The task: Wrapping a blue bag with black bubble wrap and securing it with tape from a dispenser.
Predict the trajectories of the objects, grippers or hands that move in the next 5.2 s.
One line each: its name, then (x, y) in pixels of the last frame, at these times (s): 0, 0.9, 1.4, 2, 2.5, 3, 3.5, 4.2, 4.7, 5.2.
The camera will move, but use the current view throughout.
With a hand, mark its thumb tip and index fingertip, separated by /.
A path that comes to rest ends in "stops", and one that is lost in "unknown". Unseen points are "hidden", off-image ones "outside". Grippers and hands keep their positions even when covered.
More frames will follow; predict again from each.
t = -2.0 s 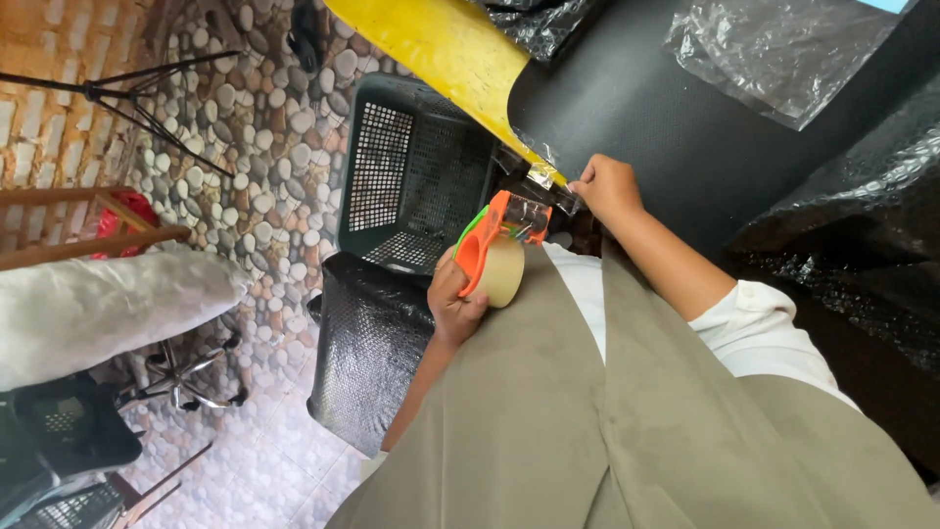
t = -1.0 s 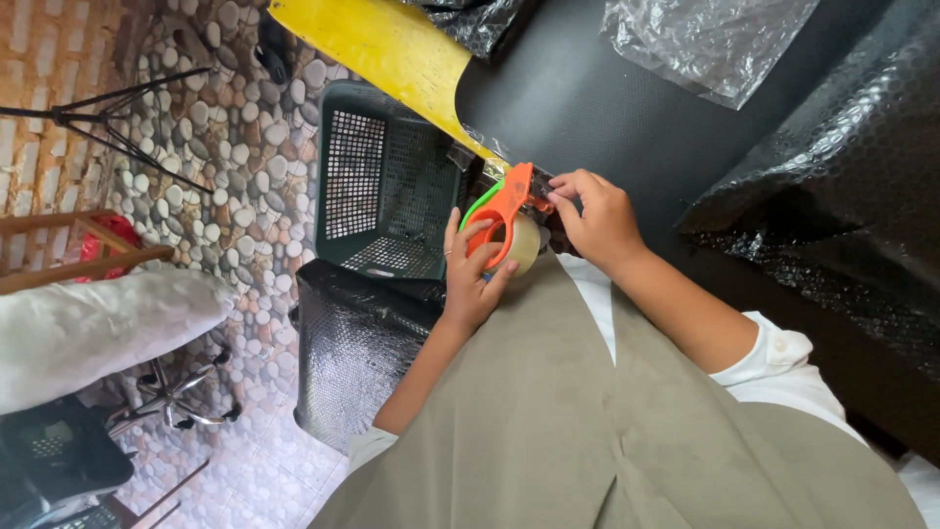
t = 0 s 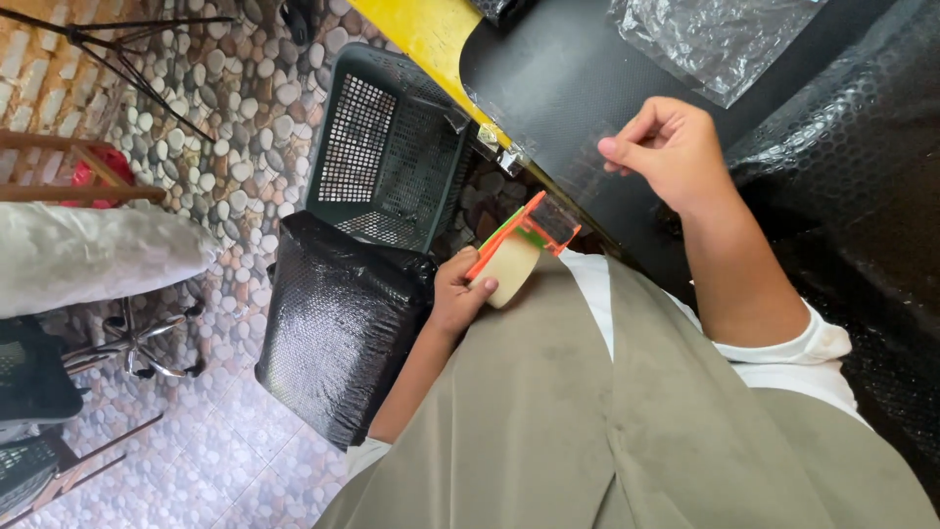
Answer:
orange tape dispenser with tape roll: (515, 253) (508, 257) (498, 265) (476, 253) (487, 238) (516, 232) (497, 233) (479, 205) (499, 248) (503, 250)
clear tape strip: (583, 179) (567, 194) (542, 234) (532, 171) hidden hidden hidden (542, 169) stops
clear tape strip: hidden hidden hidden hidden hidden hidden hidden (529, 213) (571, 193) (575, 195)
left hand: (496, 276)/(471, 285) (495, 293)/(474, 300) (488, 307)/(467, 310) (465, 284)/(448, 297) (473, 273)/(457, 287) (516, 266)/(487, 275) (503, 256)/(472, 269) (486, 240)/(456, 242) (469, 272)/(457, 279) (480, 271)/(460, 286)
right hand: (599, 147)/(626, 149) (581, 167)/(598, 170) (537, 228)/(541, 225) (541, 165)/(556, 164) (532, 170)/(530, 156) (552, 201)/(555, 192) (537, 211)/(542, 209) (565, 202)/(571, 193) (581, 159)/(594, 155) (591, 169)/(602, 157)

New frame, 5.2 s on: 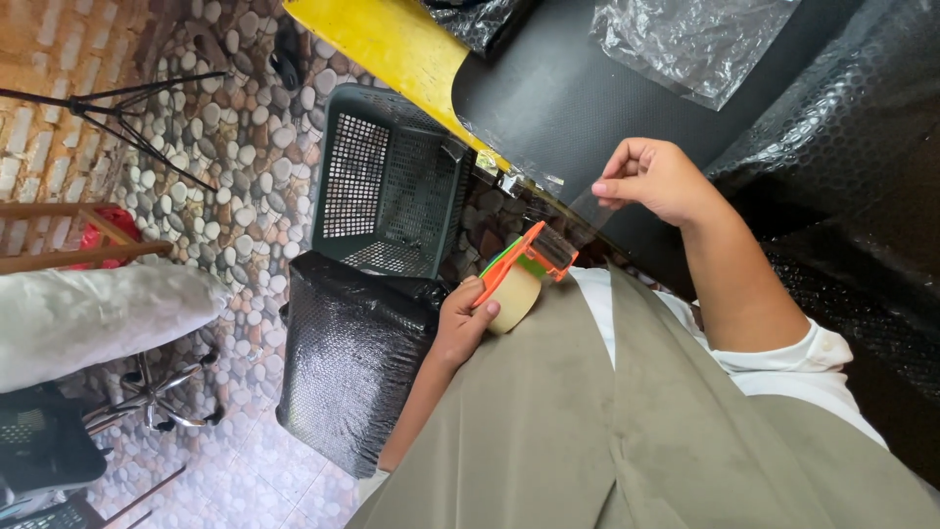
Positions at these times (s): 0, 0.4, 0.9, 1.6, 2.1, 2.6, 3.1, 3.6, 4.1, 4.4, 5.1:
orange tape dispenser with tape roll: (519, 276) (525, 280) (526, 284) (513, 283) (530, 286) (537, 284) (545, 275) (554, 277) (552, 272) (550, 265) (547, 260)
clear tape strip: (583, 215) (585, 220) (570, 254) (569, 217) (565, 218) (573, 219) stops
left hand: (498, 300)/(479, 316) (502, 306)/(485, 319) (507, 329)/(488, 334) (495, 309)/(486, 328) (513, 312)/(501, 331) (518, 316)/(510, 329) (538, 304)/(522, 316) (539, 300)/(520, 312) (533, 292)/(518, 303) (530, 287)/(516, 297) (538, 281)/(518, 289)
right hand: (596, 188)/(605, 176) (590, 194)/(599, 185) (565, 235)/(573, 230) (570, 220)/(573, 208) (569, 212)/(573, 196) (573, 212)/(572, 192) (577, 248)/(576, 224) (601, 232)/(584, 225) (598, 235)/(591, 229) (600, 225)/(590, 211) (593, 244)/(583, 203)

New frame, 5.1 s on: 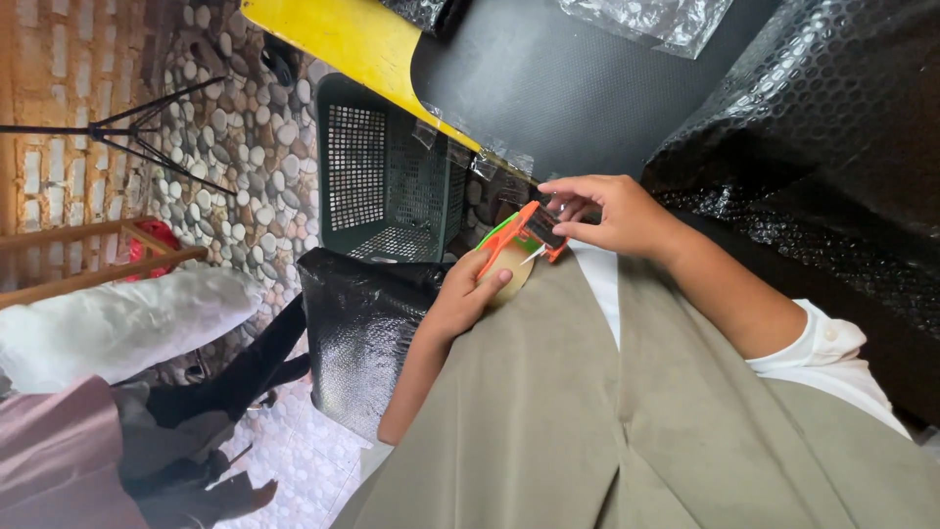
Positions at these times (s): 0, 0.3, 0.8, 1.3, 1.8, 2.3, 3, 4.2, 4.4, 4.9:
orange tape dispenser with tape roll: (515, 250) (517, 246) (517, 237) (515, 235) (525, 251) (497, 263) (439, 276) (438, 285) (439, 285) (438, 278)
clear tape strip: hidden hidden hidden hidden hidden hidden (519, 218) (508, 253) (508, 253) (515, 237)
left hand: (509, 271)/(494, 280) (517, 266)/(500, 274) (521, 259)/(503, 269) (529, 261)/(506, 270) (533, 260)/(511, 279) (507, 291)/(484, 286) (410, 306)/(404, 304) stops
right hand: (558, 230)/(545, 188) (552, 230)/(547, 195) (556, 222)/(554, 198) (560, 216)/(560, 207) (566, 240)/(570, 236) (534, 252)/(544, 243) (527, 197)/(544, 193) (504, 237)/(515, 243) (506, 241)/(513, 241) (517, 208)/(533, 208)

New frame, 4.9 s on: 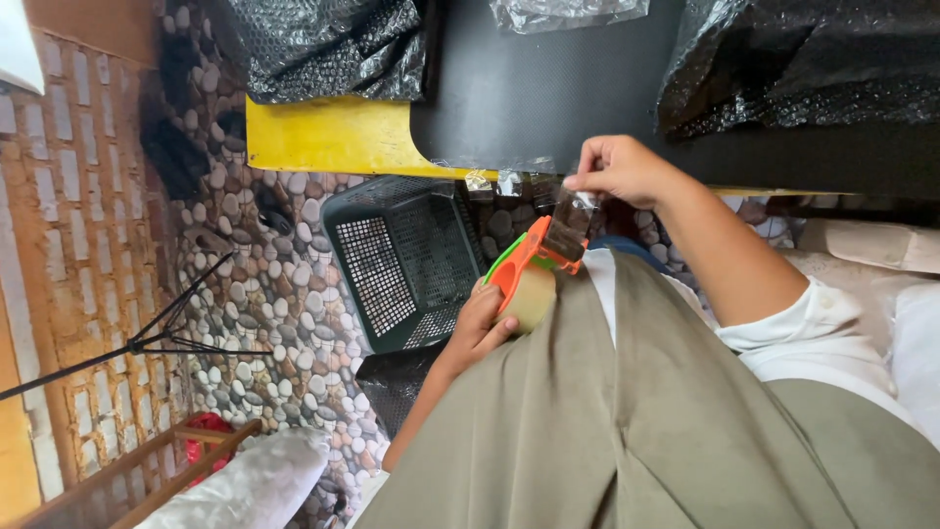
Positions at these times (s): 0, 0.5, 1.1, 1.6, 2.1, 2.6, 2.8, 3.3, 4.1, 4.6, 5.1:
orange tape dispenser with tape roll: (527, 275) (509, 260) (422, 236) (460, 59) (461, 78) stops
clear tape strip: (574, 216) (602, 193) (621, 183) (632, 192) stops
left hand: (513, 321)/(502, 322) (492, 303)/(486, 306) (403, 271)/(411, 261) (484, 113)/(464, 108) (625, 108)/(630, 79) (839, 144)/(915, 62) (837, 134)/(903, 64) (898, 87)/(919, 70) outside (570, 119)/(553, 113) (446, 192)/(448, 195)
right hand: (564, 188)/(578, 182) (606, 200)/(617, 190) (624, 194)/(629, 167) (646, 231)/(655, 213) (812, 215)/(822, 196) (897, 123)/(909, 111) (901, 126)/(920, 89) outside outside outside (939, 75)/outside

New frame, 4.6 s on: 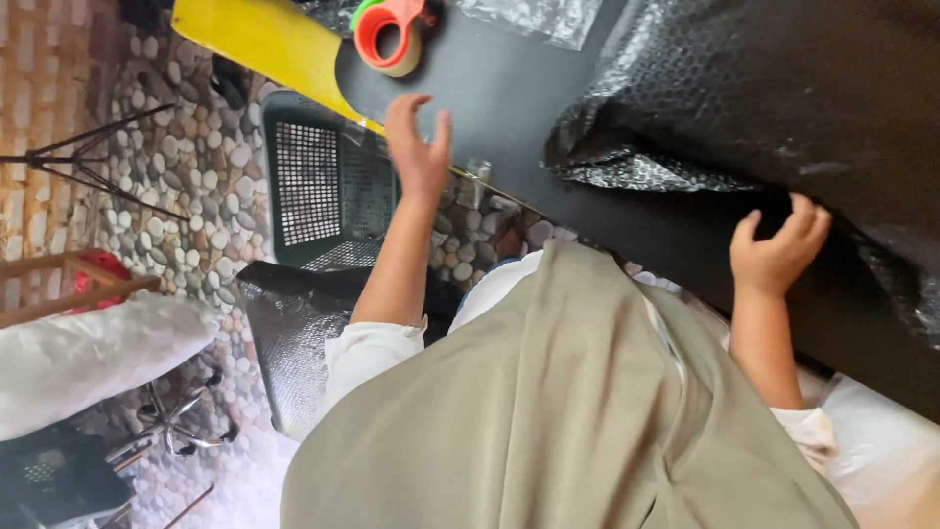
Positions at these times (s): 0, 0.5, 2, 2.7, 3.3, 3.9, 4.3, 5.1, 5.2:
black bubble wrap parcel: (778, 110) (778, 110) (762, 125) (773, 116) (803, 129) (818, 148) (815, 155) (829, 142) (824, 141)
left hand: (446, 117)/(432, 104) (353, 134)/(358, 137) (829, 206)/(800, 208) (797, 188)/(803, 184) (547, 130)/(530, 109) (583, 149)/(579, 137) (589, 149)/(609, 132) (613, 102)/(613, 99) (615, 103)/(612, 97)
right hand: (761, 216)/(793, 198) (748, 212)/(784, 198) (787, 239)/(797, 206) (771, 231)/(796, 191) (738, 231)/(773, 181) (622, 167)/(618, 170) (633, 143)/(627, 146) (641, 126)/(649, 112) (639, 121)/(648, 108)

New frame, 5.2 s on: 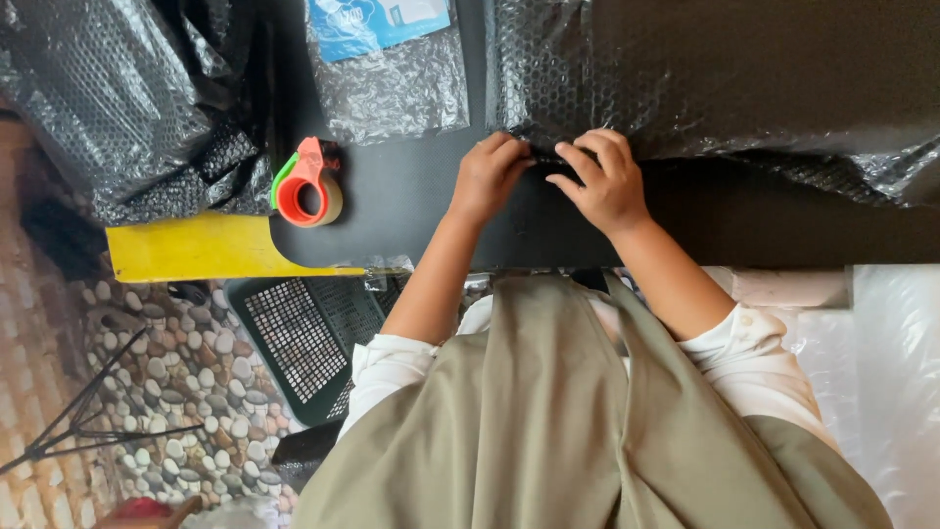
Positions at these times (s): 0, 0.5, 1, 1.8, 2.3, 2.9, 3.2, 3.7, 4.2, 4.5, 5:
black bubble wrap parcel: (712, 81) (605, 80) (590, 87) (605, 104) (667, 105) (710, 97) (712, 95) (708, 101) stops
yellow plastic sheet: (194, 248) (194, 248) (194, 248) (239, 262) (211, 246) stops
clear tape strip: hidden hidden (332, 273) (337, 330) (454, 251) (537, 174) (545, 186) (535, 191) (524, 167) (524, 152) (525, 136)
left hand: (530, 157)/(526, 155) (402, 210)/(397, 205) (330, 275)/(329, 270) (328, 334)/(330, 332) (456, 262)/(446, 257) (545, 188)/(525, 182) (549, 204)/(542, 196) (539, 196)/(541, 192) (532, 164)/(520, 165) (539, 157)/(520, 140) (530, 128)/(505, 114)
right hand: (559, 161)/(560, 150) (558, 143)/(560, 136) (562, 142)/(566, 131) (556, 146)/(561, 132) (552, 146)/(558, 135) (556, 153)/(561, 141) (554, 151)/(559, 141) (553, 149)/(557, 140) (553, 149)/(559, 140) (554, 150)/(559, 141) (541, 168)/(538, 136)

